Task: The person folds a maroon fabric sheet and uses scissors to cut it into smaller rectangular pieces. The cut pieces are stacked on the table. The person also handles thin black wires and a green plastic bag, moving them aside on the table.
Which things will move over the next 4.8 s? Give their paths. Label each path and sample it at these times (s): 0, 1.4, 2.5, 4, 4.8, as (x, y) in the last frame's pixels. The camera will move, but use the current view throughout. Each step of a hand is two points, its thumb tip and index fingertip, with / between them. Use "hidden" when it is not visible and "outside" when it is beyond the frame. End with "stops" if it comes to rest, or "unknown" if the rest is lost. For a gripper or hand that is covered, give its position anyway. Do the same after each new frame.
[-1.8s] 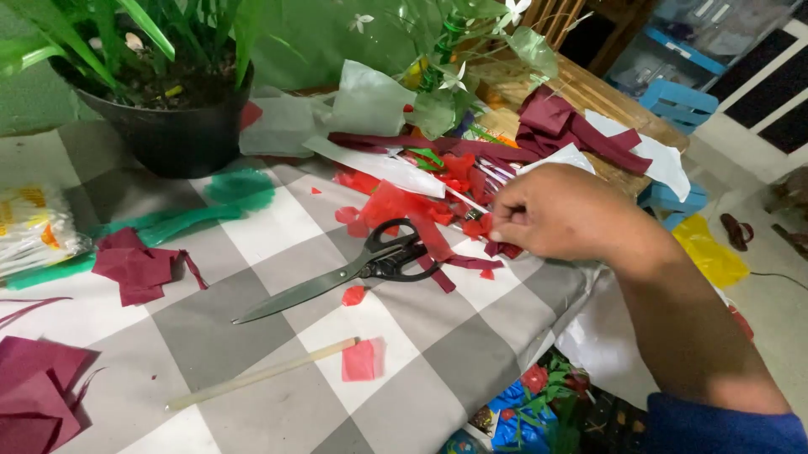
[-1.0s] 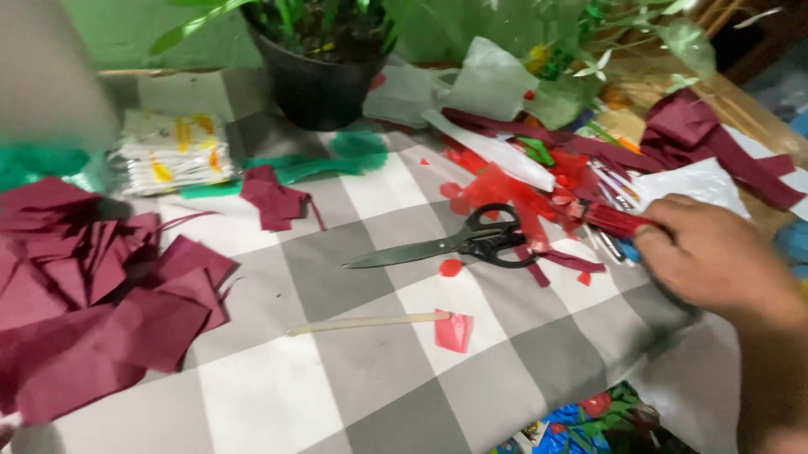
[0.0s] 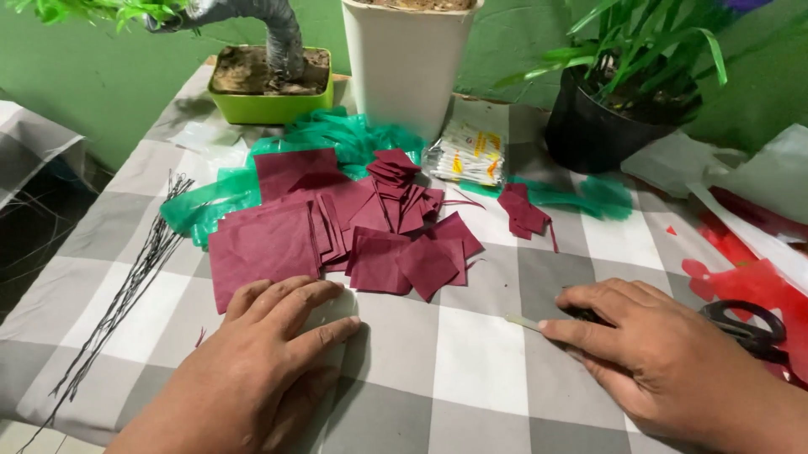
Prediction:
bundle of thin black wires: (126, 296) (125, 269) (101, 255) (152, 203) (108, 238)
translucent glue stick: (537, 327) (588, 293) stops
left hand: (327, 375)/(359, 327) (147, 281)/(106, 249) (99, 267)/(107, 257) (122, 242)/(134, 235) (97, 260)/(86, 255)
right hand: (582, 354)/(544, 330) (593, 297)/(584, 265) (237, 233)/(243, 218) (458, 269)/(457, 250) (618, 302)/(620, 279)

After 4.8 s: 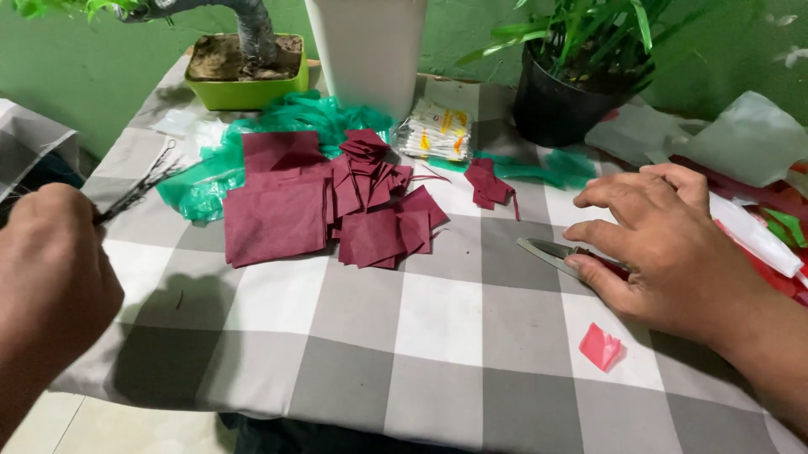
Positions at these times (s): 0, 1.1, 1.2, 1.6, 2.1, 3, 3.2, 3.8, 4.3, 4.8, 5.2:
red lighter: (609, 266) (621, 264) (618, 261) (607, 263) (614, 265) (615, 262) (615, 253) (597, 228) (601, 215) (629, 232) (629, 232)
bundle of thin black wires: (101, 217) (411, 279) (411, 279) (411, 279) (411, 279) (411, 279) (411, 279) (411, 279) (425, 275) (436, 268) (437, 274)
stack of large maroon fabric squares: (278, 217) (278, 217) (278, 217) (228, 186) (203, 169) (232, 178) stops
pile of medium maroon fabric squares: (389, 232) (416, 235) (412, 237) (316, 240) (250, 271) (233, 260) stops
pile of small maroon fabric squares: (366, 173) (366, 173) (366, 173) (366, 173) (366, 173) (374, 186) (328, 193) (297, 172) stops
left hand: (93, 238)/(82, 232) (415, 230)/(449, 217) (401, 237)/(433, 227) (290, 263)/(290, 252) (258, 250)/(246, 255) (359, 211)/(378, 198) (314, 209)/(335, 190) (419, 224)/(397, 227) (439, 260)/(427, 254) (429, 243)/(411, 254) (431, 242)/(419, 256)
right hand: (572, 261)/(573, 239) (576, 269)/(577, 243) (577, 268)/(577, 240) (576, 271)/(570, 246) (573, 275)/(579, 252) (585, 275)/(578, 251) (592, 266)/(582, 246) (576, 274)/(567, 263) (582, 253)/(576, 244) (580, 254)/(581, 242) (579, 251)/(583, 240)

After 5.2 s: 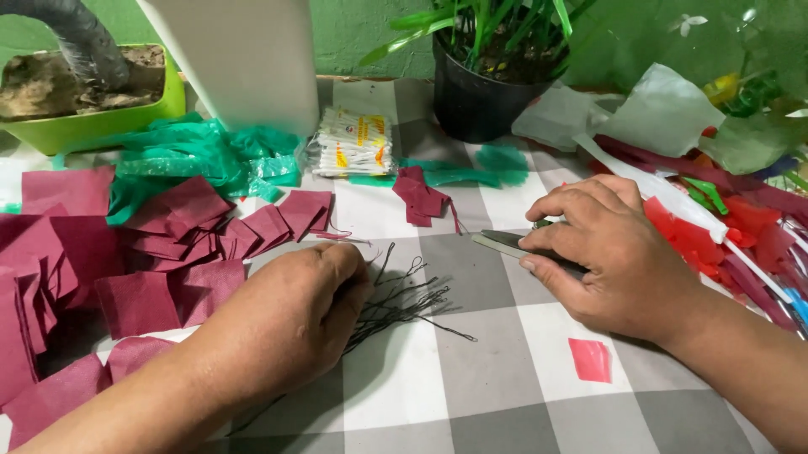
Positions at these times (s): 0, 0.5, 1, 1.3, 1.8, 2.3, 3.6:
bundle of thin black wires: (376, 313) (345, 344) (345, 344) (345, 344) (357, 292) (375, 291) (330, 306)
single thin black wire: (436, 324) (436, 324) (439, 329) (461, 303) (490, 258) (455, 370) hidden
left hand: (360, 286)/(349, 304) (336, 269)/(324, 271) (255, 212)/(278, 202) (301, 233)/(316, 230) (369, 302)/(388, 275) (428, 371)/(435, 342) (433, 434)/(431, 397)
right hand: (523, 263)/(526, 252) (502, 290)/(513, 286) (454, 335)/(461, 334) (487, 290)/(498, 303) (535, 259)/(541, 264) (514, 397)/(492, 384) (561, 184)/(569, 160)

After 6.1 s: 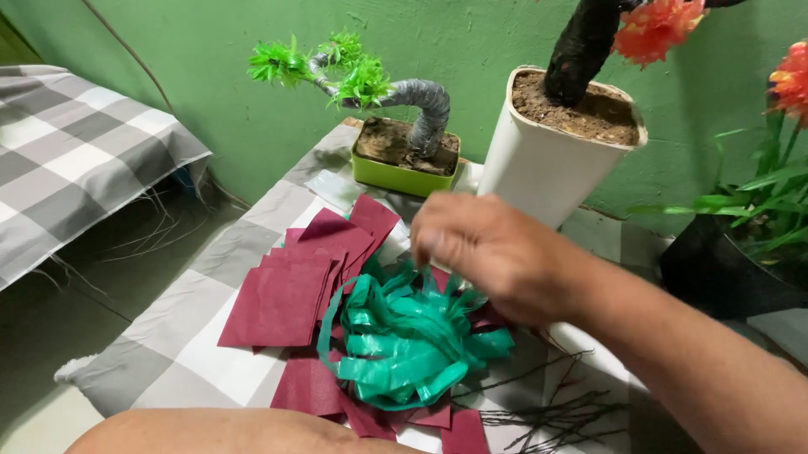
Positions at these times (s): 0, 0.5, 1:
right hand: (424, 237)/(427, 272) (375, 232)/(293, 194) (403, 234)/(378, 232)

